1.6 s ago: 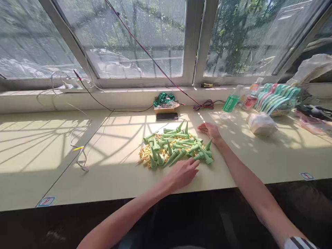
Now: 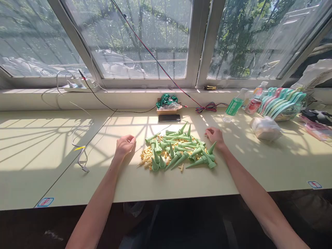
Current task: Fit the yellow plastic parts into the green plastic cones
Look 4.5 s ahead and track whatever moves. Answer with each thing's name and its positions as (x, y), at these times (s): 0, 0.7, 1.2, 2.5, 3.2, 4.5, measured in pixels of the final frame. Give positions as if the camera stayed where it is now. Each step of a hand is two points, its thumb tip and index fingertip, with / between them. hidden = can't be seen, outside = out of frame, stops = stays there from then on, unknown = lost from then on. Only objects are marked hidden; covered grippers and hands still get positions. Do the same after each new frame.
green plastic cone: hidden hidden hidden hidden (179, 146) (183, 139)
left hand: (135, 139)/(135, 141) (135, 140)/(135, 141) (136, 140)/(135, 141) (144, 148)/(144, 157) (168, 160)/(171, 160) (185, 147)/(185, 140)
right hand: (205, 130)/(205, 132) (205, 132)/(204, 133) (205, 132)/(204, 133) (172, 146)/(173, 150) (186, 135)/(183, 136) (193, 131)/(187, 135)

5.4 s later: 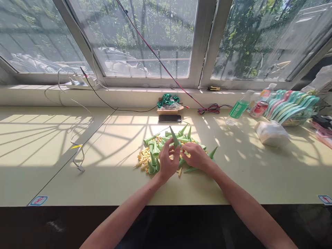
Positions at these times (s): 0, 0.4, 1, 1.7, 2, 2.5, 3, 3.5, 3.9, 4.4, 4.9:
green plastic cone: (175, 138) (173, 137) (174, 137) (177, 137) (183, 141) (181, 139) (176, 137) (179, 137) (180, 137) (178, 137) (177, 137)
left hand: (179, 147)/(177, 140) (178, 146)/(176, 139) (178, 145)/(176, 138) (181, 147)/(179, 139) (184, 151)/(183, 142) (183, 149)/(182, 141) (178, 144)/(180, 138) (181, 145)/(182, 139) (182, 146)/(183, 140) (180, 144)/(181, 139) (182, 145)/(180, 139)
right hand: (181, 152)/(182, 155) (185, 156)/(183, 158) (181, 156)/(183, 157) (181, 153)/(184, 157) (181, 153)/(182, 156) (182, 153)/(182, 155) (187, 142)/(186, 143) (188, 143)/(189, 142) (188, 142)/(189, 141) (186, 143)/(186, 142) (185, 143)/(185, 142)

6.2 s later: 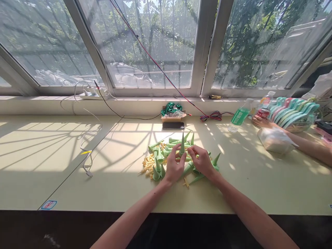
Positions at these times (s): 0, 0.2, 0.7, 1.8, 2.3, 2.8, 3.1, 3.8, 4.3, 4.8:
green plastic cone: (182, 146) (182, 146) (183, 146) (181, 148) (183, 143) (183, 145) (184, 146) (181, 153) stops
left hand: (187, 153)/(184, 145) (186, 153)/(184, 146) (188, 153)/(185, 145) (184, 151)/(184, 150) (181, 149)/(183, 148) (185, 150)/(184, 146) (186, 151)/(185, 146) (179, 146)/(182, 151) (180, 147)/(183, 153) (181, 147)/(182, 150)
right hand: (188, 149)/(189, 155) (189, 149)/(191, 157) (190, 149)/(194, 159) (184, 155)/(189, 164) (185, 154)/(189, 162) (187, 152)/(192, 161) (188, 151)/(191, 160) (188, 153)/(188, 160) stops

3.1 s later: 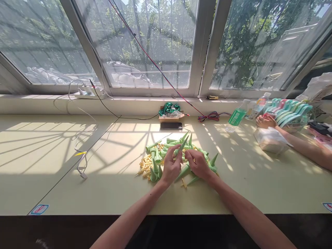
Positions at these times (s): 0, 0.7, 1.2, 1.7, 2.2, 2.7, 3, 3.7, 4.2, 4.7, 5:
green plastic cone: (182, 147) (178, 153) (180, 153) (180, 153) (183, 157) (183, 157) (182, 153) (179, 151) (177, 154) (181, 155) (182, 150)
left hand: (184, 152)/(183, 147) (176, 147)/(180, 152) (178, 148)/(181, 154) (179, 148)/(180, 151) (181, 149)/(180, 149) (183, 152)/(182, 147) (184, 155)/(183, 149) (174, 149)/(178, 151) (175, 150)/(181, 152) (179, 152)/(184, 151) (180, 153)/(181, 150)

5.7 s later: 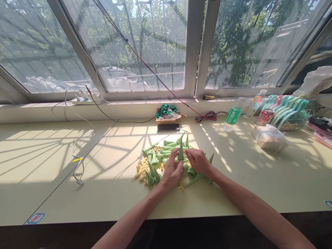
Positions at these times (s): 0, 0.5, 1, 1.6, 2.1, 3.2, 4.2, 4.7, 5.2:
left hand: (184, 161)/(182, 150) (183, 158)/(182, 151) (177, 150)/(178, 153) (184, 155)/(179, 150) (182, 154)/(179, 149) (176, 150)/(182, 162) (185, 158)/(187, 152) (180, 153)/(181, 158) (179, 153)/(184, 163)

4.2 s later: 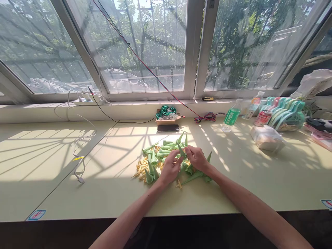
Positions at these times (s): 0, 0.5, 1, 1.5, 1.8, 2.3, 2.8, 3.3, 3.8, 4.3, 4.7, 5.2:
left hand: (184, 157)/(186, 152) (179, 152)/(180, 157) (177, 152)/(183, 162) (182, 155)/(186, 156) (184, 157)/(185, 158) (185, 158)/(184, 161) (182, 154)/(180, 159) (172, 149)/(180, 162) (176, 151)/(179, 159) (181, 154)/(184, 153) (185, 158)/(186, 152) (183, 157)/(184, 150)

